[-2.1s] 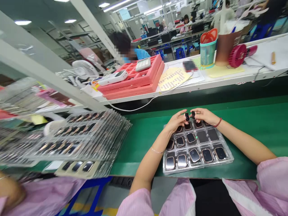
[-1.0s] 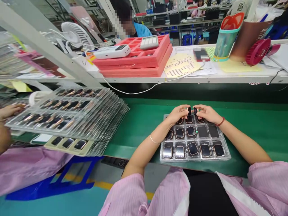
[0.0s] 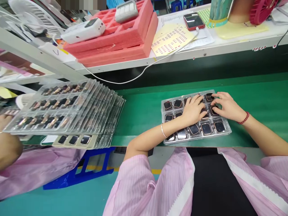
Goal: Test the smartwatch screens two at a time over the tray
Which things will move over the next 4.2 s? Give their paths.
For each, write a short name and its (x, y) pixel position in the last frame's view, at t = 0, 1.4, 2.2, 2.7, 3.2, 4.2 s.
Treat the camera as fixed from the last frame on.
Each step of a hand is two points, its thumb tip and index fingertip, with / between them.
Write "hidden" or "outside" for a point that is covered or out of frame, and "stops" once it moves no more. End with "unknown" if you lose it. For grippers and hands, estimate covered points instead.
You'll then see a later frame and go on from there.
rose-gold smartwatch with black screen: (170, 137) (174, 107) (179, 103) (180, 106) (181, 104) (181, 107)
rose-gold smartwatch with black screen: (181, 134) (186, 103) (190, 103) (194, 104) stops
left hand: (206, 112)/(204, 110) (177, 107)/(177, 102) (181, 108)/(182, 98) (181, 104)/(184, 102) (184, 106)/(184, 101) (184, 106)/(185, 103)
right hand: (213, 107)/(212, 107) (187, 105)/(183, 99) (192, 104)/(185, 99) (190, 103)/(187, 102) (189, 106)/(187, 102) (189, 105)/(187, 104)

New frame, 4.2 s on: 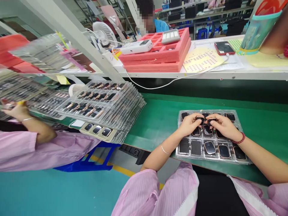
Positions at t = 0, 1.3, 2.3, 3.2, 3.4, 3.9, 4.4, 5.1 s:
rose-gold smartwatch with black screen: (199, 121) (198, 121) (198, 120) (198, 121) (198, 117) (199, 113) stops
rose-gold smartwatch with black screen: (211, 121) (209, 123) (211, 122) (209, 122) (211, 120) (211, 113) (210, 116) (210, 116)
left hand: (203, 121)/(203, 118) (199, 117)/(202, 116) (200, 120)/(203, 117) (201, 121)/(204, 118) (199, 117)/(202, 114) (201, 118)/(203, 109) stops
right hand: (209, 121)/(206, 119) (209, 121)/(203, 120) (209, 121)/(205, 120) (208, 121)/(203, 119) (209, 118)/(205, 116) (210, 118)/(206, 109) (209, 119)/(204, 112) (209, 121)/(204, 111)

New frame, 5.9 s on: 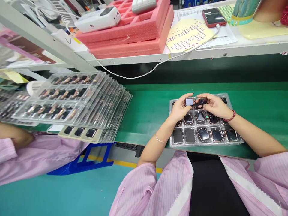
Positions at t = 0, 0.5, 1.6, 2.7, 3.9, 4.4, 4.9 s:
left hand: (193, 107)/(194, 95) (193, 107)/(193, 94) (192, 107)/(193, 94) (195, 106)/(194, 97) (193, 99)/(194, 100) (193, 102)/(195, 95) (192, 105)/(195, 96)
right hand: (203, 108)/(196, 98) (203, 106)/(197, 99) (202, 107)/(199, 95) (203, 108)/(197, 100) (201, 104)/(198, 105) stops

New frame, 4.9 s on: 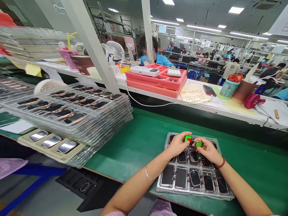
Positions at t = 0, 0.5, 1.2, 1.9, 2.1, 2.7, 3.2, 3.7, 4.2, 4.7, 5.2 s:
rose-gold smartwatch with black screen: (198, 145) (198, 145) (199, 143) (199, 144) (199, 143) (198, 144) (199, 140) (205, 136) (202, 141) (201, 143) (201, 144)
left hand: (189, 143)/(192, 135) (191, 142)/(191, 139) (190, 144)/(192, 136) (189, 145)/(192, 134) (190, 144)/(192, 134) (190, 145)/(192, 136) (192, 145)/(191, 132) (185, 128)/(191, 137) (192, 146)/(192, 135) stops
right hand: (195, 147)/(194, 143) (196, 148)/(193, 144) (199, 149)/(194, 139) (198, 148)/(194, 140) (198, 149)/(194, 139) (199, 149)/(193, 140) (197, 147)/(196, 134) (209, 131)/(198, 138) (198, 147)/(197, 138) (198, 148)/(197, 140) (198, 148)/(196, 142)

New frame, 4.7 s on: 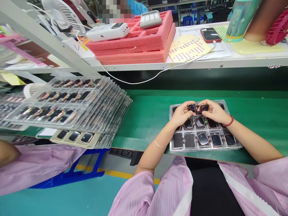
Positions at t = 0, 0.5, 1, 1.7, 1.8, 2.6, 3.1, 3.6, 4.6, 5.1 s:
rose-gold smartwatch with black screen: (192, 108) (192, 109) (192, 109) (192, 110) (191, 110) (191, 109) (226, 186) (188, 104) (191, 110) (192, 111)
rose-gold smartwatch with black screen: (204, 108) (204, 109) (204, 109) (203, 111) (203, 110) (202, 110) (202, 106) (256, 185) (205, 109) (207, 111)
left hand: (194, 112)/(196, 103) (193, 113)/(195, 104) (193, 113)/(196, 105) (196, 110)/(196, 107) (196, 112)/(196, 106) (191, 115)/(193, 104) (215, 215)/(246, 190) (191, 115)/(192, 98) (193, 112)/(194, 104) unknown
right hand: (202, 113)/(199, 106) (202, 113)/(199, 108) (201, 113)/(198, 109) (201, 113)/(196, 111) (200, 113)/(196, 110) (201, 116)/(196, 110) (205, 104)/(197, 100) unknown

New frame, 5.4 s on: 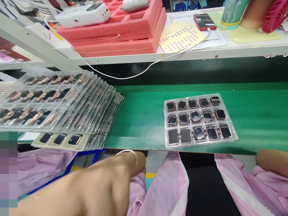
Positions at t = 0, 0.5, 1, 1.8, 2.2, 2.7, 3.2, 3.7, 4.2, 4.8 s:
rose-gold smartwatch with black screen: (188, 107) (190, 108) (188, 107) (191, 109) (191, 110) (190, 110) (189, 108) (176, 122) hidden hidden
rose-gold smartwatch with black screen: (204, 106) (205, 107) (205, 107) (203, 110) (202, 110) (202, 110) (203, 110) (208, 120) hidden hidden
rose-gold smartwatch with black screen: (199, 133) (199, 133) (199, 133) (199, 133) (199, 133) (199, 133) (199, 133) (199, 133) (199, 133) (196, 123)
rose-gold smartwatch with black screen: (212, 133) (212, 133) (212, 133) (212, 133) (212, 133) (212, 133) (212, 133) (212, 133) (214, 128) (216, 120)

